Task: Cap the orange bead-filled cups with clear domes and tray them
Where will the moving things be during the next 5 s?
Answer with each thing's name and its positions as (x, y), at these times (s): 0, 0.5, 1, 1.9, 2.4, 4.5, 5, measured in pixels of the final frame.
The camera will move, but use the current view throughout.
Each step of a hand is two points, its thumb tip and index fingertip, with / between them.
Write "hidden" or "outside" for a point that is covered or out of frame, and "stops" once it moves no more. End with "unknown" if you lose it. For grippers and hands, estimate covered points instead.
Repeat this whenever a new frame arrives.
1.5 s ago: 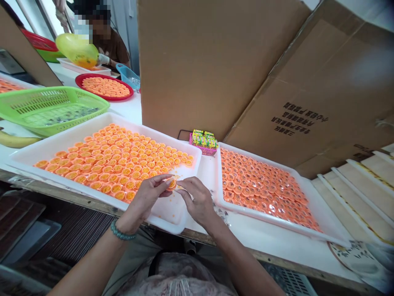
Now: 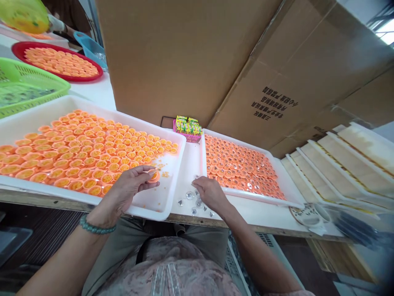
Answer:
orange bead-filled cup: (153, 175) (155, 179) (156, 177) (151, 167) (150, 168) (238, 167) (253, 175)
clear plastic dome: (180, 202) (181, 194) (183, 183) (153, 166) (149, 167) (240, 167) (255, 175)
left hand: (156, 173)/(155, 171) (161, 174)/(159, 177) (159, 173)/(160, 171) (149, 166)/(152, 161) (147, 167)/(151, 161) unknown
right hand: (195, 184)/(191, 187) (182, 202)/(179, 206) (183, 186)/(180, 180) (153, 165)/(157, 165) (150, 164)/(152, 163) (242, 167)/(238, 165) (254, 171)/(255, 176)

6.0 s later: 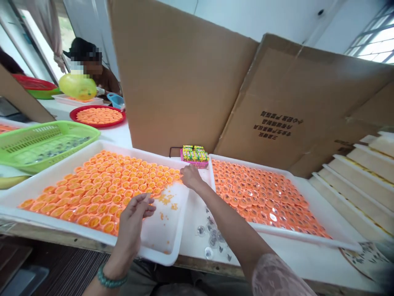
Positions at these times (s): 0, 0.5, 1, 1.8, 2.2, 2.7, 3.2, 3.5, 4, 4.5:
orange bead-filled cup: (181, 180) (180, 182) (159, 205) (162, 210) (159, 207) (157, 206) (158, 207) (159, 211) stops
left hand: (150, 198)/(149, 197) (148, 196)/(150, 197) (155, 201)/(158, 196) (162, 208)/(162, 204) (158, 204)/(156, 201) (157, 204)/(154, 200) (156, 206)/(156, 201) (156, 208)/(158, 202) (160, 207)/(161, 204) (164, 207)/(162, 206)
right hand: (183, 177)/(182, 177) (180, 186)/(181, 180) (162, 208)/(159, 198) (164, 215)/(157, 211) (163, 216)/(159, 219) (166, 221)/(159, 212) (183, 216)/(176, 213) (167, 219)/(160, 207) (171, 215)/(163, 210) (204, 211)/(199, 210)

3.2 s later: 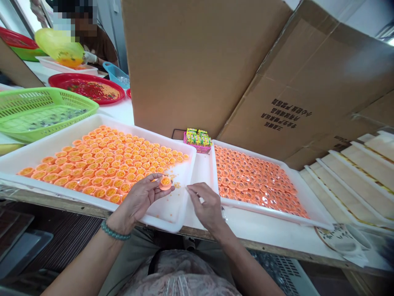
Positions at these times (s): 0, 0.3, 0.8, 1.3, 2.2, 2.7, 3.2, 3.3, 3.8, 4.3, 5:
orange bead-filled cup: (165, 183) (167, 186) (168, 187) (168, 188) (168, 185) (167, 185) (167, 185) (167, 185) (167, 185) (169, 187) (175, 190)
clear plastic dome: hidden hidden hidden (201, 206) (198, 195) (181, 187) (176, 185) (175, 185) (168, 184) (169, 185) (176, 188)
left hand: (163, 181)/(163, 177) (164, 183)/(166, 178) (167, 183)/(168, 181) (172, 183)/(169, 182) (168, 180)/(170, 180) (168, 180)/(168, 179) (168, 179)/(168, 180) (168, 179)/(169, 179) (170, 180)/(173, 180) (170, 182)/(172, 181) (180, 192)/(172, 177)
right hand: (191, 192)/(184, 189) (175, 193)/(168, 182) (179, 190)/(171, 185) (208, 190)/(203, 189) (199, 195)/(197, 194) (187, 185)/(188, 180) (179, 185)/(182, 183) (177, 186)/(180, 183) (170, 182)/(170, 181) (170, 181)/(170, 181) (176, 192)/(179, 187)

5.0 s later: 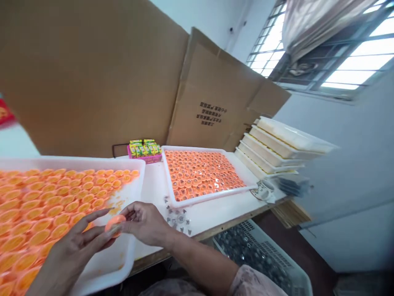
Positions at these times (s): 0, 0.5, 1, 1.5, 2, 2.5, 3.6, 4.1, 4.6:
orange bead-filled cup: (115, 224) (190, 192) (224, 177) hidden hidden hidden hidden hidden hidden
orange bead-filled cup: hidden hidden hidden hidden (103, 206) (95, 212) (93, 224) stops
clear plastic dome: (115, 222) (190, 190) (224, 176) hidden hidden hidden hidden hidden hidden

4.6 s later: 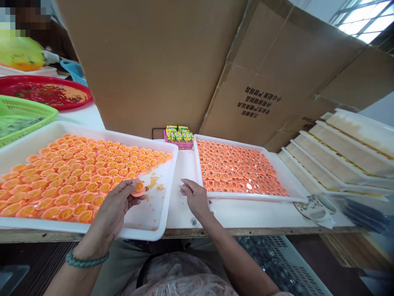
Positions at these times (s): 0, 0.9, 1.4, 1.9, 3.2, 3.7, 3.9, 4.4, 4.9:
orange bead-filled cup: (138, 188) (141, 190) (140, 191) (141, 191) (203, 174) (252, 177) (264, 177) hidden hidden
clear plastic dome: (182, 187) (149, 183) (145, 188) (145, 188) (200, 173) (249, 176) (262, 176) hidden hidden
left hand: (138, 182)/(139, 184) (144, 186)/(147, 183) (144, 187)/(146, 183) (146, 188)/(151, 182) unknown
right hand: (182, 186)/(179, 183) (148, 186)/(144, 185) (148, 195)/(142, 173) (147, 195)/(143, 174) (206, 174)/(205, 172) unknown

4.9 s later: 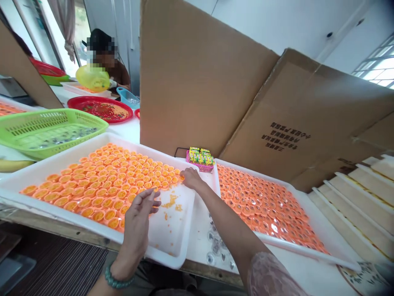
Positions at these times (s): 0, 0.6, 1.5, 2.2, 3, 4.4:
orange bead-filled cup: (182, 177) (181, 180) (172, 205) (170, 206) (169, 212) (167, 211)
left hand: (153, 194)/(154, 192) (157, 194)/(156, 192) (169, 202)/(173, 197) (167, 205)/(169, 201) (168, 205)/(171, 206) (172, 205)/(171, 204)
right hand: (184, 180)/(181, 177) (186, 186)/(180, 182) (174, 211)/(168, 205) (175, 212)/(171, 210) (174, 215)/(171, 208) (197, 221)/(189, 217)

